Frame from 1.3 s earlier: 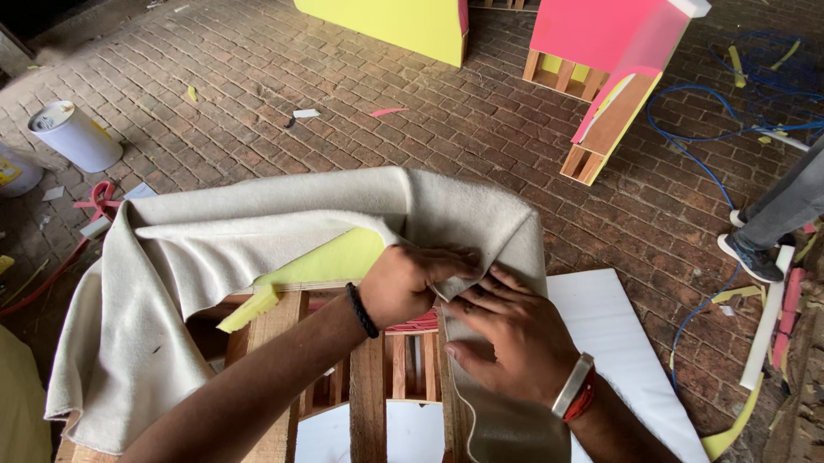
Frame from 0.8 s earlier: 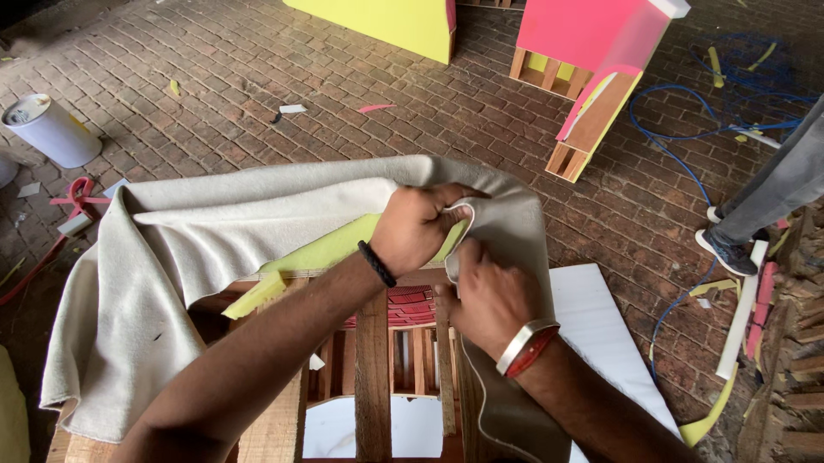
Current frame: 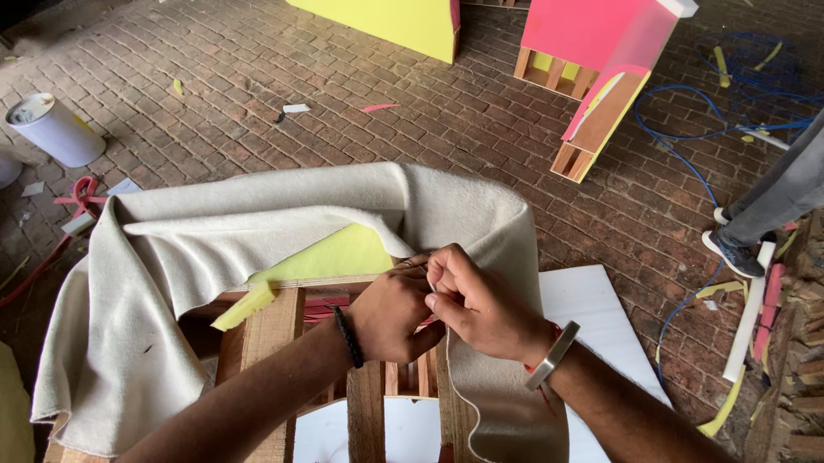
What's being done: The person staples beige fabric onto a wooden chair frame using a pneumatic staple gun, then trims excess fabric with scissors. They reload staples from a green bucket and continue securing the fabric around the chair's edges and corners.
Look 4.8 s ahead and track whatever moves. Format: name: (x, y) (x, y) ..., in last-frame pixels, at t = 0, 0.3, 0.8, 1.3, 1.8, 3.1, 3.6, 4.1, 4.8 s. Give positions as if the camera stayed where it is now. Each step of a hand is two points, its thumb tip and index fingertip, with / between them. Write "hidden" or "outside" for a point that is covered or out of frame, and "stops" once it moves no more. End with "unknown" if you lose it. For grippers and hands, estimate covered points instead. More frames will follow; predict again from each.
beige upholstery fabric: (348, 199) (348, 194) (346, 195) (339, 201) (315, 204) (324, 186) (310, 193) (323, 195) (315, 192)
left hand: (431, 329)/(439, 314) (405, 296)/(431, 295) (497, 253)/(487, 235) (479, 254)/(469, 242) (464, 264)/(457, 252) (399, 284)/(423, 226) (407, 162)/(421, 148) (456, 287)/(465, 271) (451, 285)/(464, 272)
right hand: (432, 301)/(437, 284) (448, 291)/(452, 289) (437, 309)/(442, 312) (527, 225)/(499, 217) (505, 217)/(502, 219) (440, 265)/(459, 191) (468, 249)/(495, 190) (394, 392)/(402, 337) (501, 190)/(492, 154)

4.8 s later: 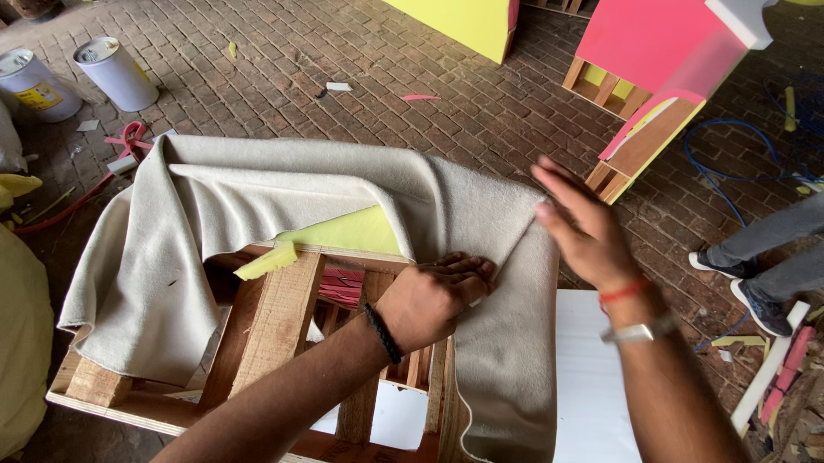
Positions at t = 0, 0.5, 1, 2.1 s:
beige upholstery fabric: (354, 177) (352, 174) (349, 170) (312, 161)
left hand: (471, 293)/(487, 282) (457, 292)/(473, 275) (434, 248)/(458, 233) (420, 237)/(409, 227)
right hand: (540, 207)/(537, 168) (481, 295)/(472, 240) (463, 277)/(474, 207) (490, 254)/(490, 188)

